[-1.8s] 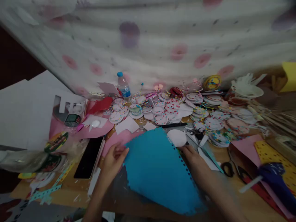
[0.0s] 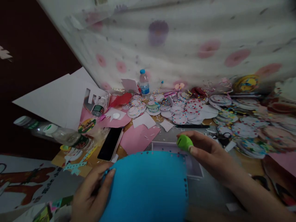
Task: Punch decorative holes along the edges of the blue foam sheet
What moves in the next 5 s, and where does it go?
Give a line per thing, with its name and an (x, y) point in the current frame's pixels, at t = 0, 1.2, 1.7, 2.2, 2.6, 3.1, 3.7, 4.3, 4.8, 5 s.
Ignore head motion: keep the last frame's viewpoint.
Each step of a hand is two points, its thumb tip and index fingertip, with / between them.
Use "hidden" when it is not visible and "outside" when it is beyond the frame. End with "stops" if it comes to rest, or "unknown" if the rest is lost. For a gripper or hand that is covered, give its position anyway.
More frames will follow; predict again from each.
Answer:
blue foam sheet: (148, 190) (158, 175) (160, 176) (160, 183) (160, 184) (159, 185) (158, 180) stops
small green hole punch: (185, 144) (170, 142) (175, 150) (178, 158) (174, 157) (174, 159) (178, 154) stops
left hand: (113, 172)/(112, 167) (134, 155)/(134, 152) (137, 154)/(136, 152) (139, 156)/(139, 154) (137, 157)/(138, 154) stops
right hand: (186, 148)/(180, 138) (170, 138)/(165, 144) (175, 156)/(170, 147) (179, 169)/(170, 158) (174, 168)/(171, 161) (175, 169)/(170, 160) (179, 165)/(174, 156) (180, 170)/(173, 158) (180, 169)/(174, 159) (178, 170)/(175, 159)

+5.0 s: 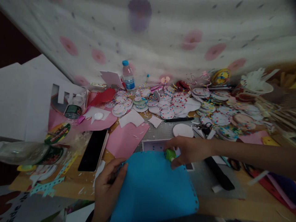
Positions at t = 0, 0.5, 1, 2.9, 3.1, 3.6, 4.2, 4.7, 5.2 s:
blue foam sheet: (154, 187) (154, 188) (155, 183) (166, 168) (159, 171) (160, 150) (117, 184) (138, 192) (141, 191)
small green hole punch: (170, 155) (170, 157) (169, 147) (205, 136) (200, 149) (201, 122) (205, 139) (202, 139) (202, 139)
shallow white box with confetti: (157, 147) (157, 147) (157, 147) (171, 129) (166, 135) (166, 131) (167, 128) stops
black utility knife: (218, 173) (218, 173) (218, 173) (218, 173) (218, 173) (218, 173) (218, 173) (213, 163) (188, 178)
left hand: (126, 165)/(126, 162) (127, 165)/(127, 161) (128, 162)/(127, 158) (139, 139)/(138, 137) (131, 142)/(129, 138) (144, 115)/(143, 117) (108, 142)/(110, 138) (147, 146)/(148, 138) (152, 167)/(151, 148)
right hand: (172, 171)/(168, 158) (170, 171)/(170, 161) (167, 153)/(171, 155) (209, 135)/(195, 130) (203, 149)/(192, 138) (203, 122)/(195, 122) (206, 141)/(205, 134) (209, 163)/(206, 153) (188, 183)/(182, 161)

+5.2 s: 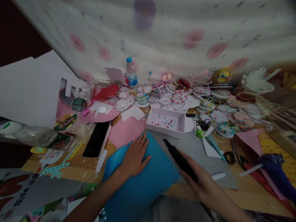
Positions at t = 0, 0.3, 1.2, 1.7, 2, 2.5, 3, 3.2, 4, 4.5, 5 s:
black utility knife: (181, 162) (154, 141) (151, 136) (155, 141) (160, 147) (180, 172) (216, 204) (235, 182) (207, 156) stops
left hand: (150, 157)/(150, 140) (150, 155)/(150, 138) (150, 155)/(149, 138) (150, 154)/(149, 137) (150, 154)/(149, 137) (151, 153)/(150, 137) (151, 153)/(150, 138) (153, 155)/(151, 139) (157, 162)/(151, 141) (158, 164)/(152, 141) unknown
right hand: (182, 170)/(178, 151) (164, 154)/(158, 138) (164, 156)/(156, 140) (171, 165)/(160, 145) (182, 177)/(167, 152) (207, 206)/(185, 173) (224, 215)/(206, 186) (226, 187)/(217, 164) (166, 152)/(164, 155) (161, 147)/(162, 149) (164, 148)/(165, 150)

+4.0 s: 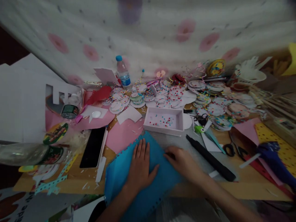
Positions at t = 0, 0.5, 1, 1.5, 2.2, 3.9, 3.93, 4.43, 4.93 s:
perforated blue foam strip: hidden hidden (173, 164) (172, 163) (174, 166) (206, 177) (197, 182) outside hidden
right hand: (167, 153)/(165, 156) (161, 148)/(162, 150) (165, 149)/(166, 151) (160, 144)/(162, 147) (164, 145)/(165, 148) (220, 172)/(216, 170) (209, 171)/(205, 169) (171, 177)/(163, 171) (168, 183)/(164, 180)

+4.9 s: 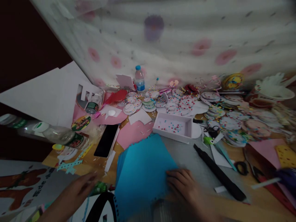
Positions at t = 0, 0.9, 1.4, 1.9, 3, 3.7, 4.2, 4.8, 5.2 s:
blue foam sheet: (142, 174) (155, 175) (142, 167) (170, 172) (193, 180) (195, 181) (194, 181) (194, 181) (196, 184)
small green hole punch: (208, 141) (208, 141) (208, 141) (206, 138) (172, 135) (166, 138) (166, 140) (168, 144) (167, 146)
shallow white box with confetti: (173, 127) (177, 126) (160, 136) stops
left hand: (97, 182)/(99, 179) (146, 163)/(145, 165) (123, 147)/(118, 143) (141, 157)/(138, 151) (165, 148)/(159, 162) (164, 149)/(157, 161) (162, 148)/(159, 160) (163, 150)/(159, 161) (164, 151)/(162, 163)
right hand: (170, 185)/(166, 181) (188, 144)/(186, 145) (212, 149)/(203, 144) (208, 140)/(206, 137) (170, 134)/(163, 133) (165, 139)/(163, 143) (167, 144)/(157, 139) (171, 155)/(166, 149) (168, 158)/(166, 151)

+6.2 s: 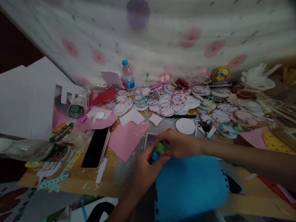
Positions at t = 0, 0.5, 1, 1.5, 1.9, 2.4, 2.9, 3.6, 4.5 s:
blue foam sheet: (190, 186) (185, 184) (189, 188) (187, 189) (188, 190) (189, 196) (185, 187) (179, 185) (181, 191)
small green hole punch: (160, 148) (163, 145) (165, 148) (164, 154) (165, 154) (165, 157) (164, 151) (168, 148) (167, 155)
left hand: (167, 156)/(162, 144) (157, 157)/(154, 165) (158, 159)/(153, 173) (156, 158)/(158, 166) (158, 159)/(160, 168) (171, 170)/(163, 149) (164, 162)/(160, 151) (155, 161)/(155, 170) (154, 160)/(158, 156)
right hand: (164, 155)/(158, 150) (158, 142)/(165, 150) (167, 163)/(168, 153) (167, 169)/(161, 156) (168, 171)/(161, 158) (169, 166)/(164, 160) (165, 162)/(161, 154) (170, 161)/(168, 151) (170, 169)/(164, 158)

